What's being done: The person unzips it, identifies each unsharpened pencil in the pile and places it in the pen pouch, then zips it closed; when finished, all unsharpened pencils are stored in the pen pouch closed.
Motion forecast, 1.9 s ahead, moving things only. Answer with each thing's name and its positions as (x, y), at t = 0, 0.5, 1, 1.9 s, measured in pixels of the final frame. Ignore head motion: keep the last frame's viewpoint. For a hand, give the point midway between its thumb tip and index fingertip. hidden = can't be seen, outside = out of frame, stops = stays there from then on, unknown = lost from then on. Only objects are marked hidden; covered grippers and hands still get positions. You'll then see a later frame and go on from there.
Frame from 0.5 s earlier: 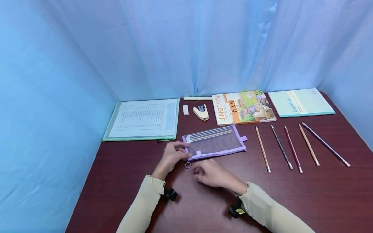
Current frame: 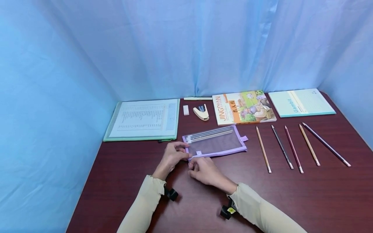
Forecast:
right hand: (193, 170) (200, 161) (212, 156) unknown

